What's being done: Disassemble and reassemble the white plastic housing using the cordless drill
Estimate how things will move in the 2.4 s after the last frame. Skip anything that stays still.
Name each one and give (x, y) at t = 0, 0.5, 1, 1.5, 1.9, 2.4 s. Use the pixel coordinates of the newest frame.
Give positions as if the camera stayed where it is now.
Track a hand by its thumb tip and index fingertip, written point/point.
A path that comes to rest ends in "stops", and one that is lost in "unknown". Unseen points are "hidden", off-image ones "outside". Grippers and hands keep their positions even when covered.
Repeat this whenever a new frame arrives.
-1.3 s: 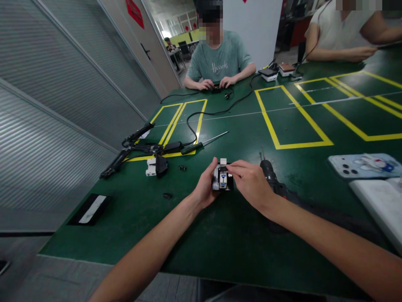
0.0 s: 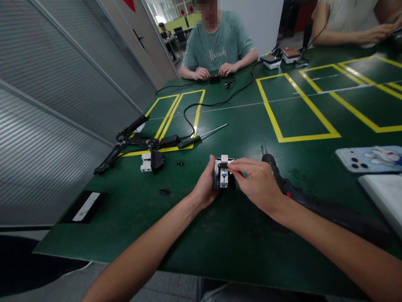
left hand: (215, 155)/(233, 164) (217, 157)/(233, 163) (223, 166)/(228, 165) (220, 168)/(227, 163) (230, 182)/(226, 162) (230, 180)/(225, 161)
right hand: (233, 168)/(225, 168) (233, 171)/(224, 171) (232, 172)/(225, 171) (234, 178)/(227, 173) (235, 179)/(227, 175) (238, 182)/(229, 176)

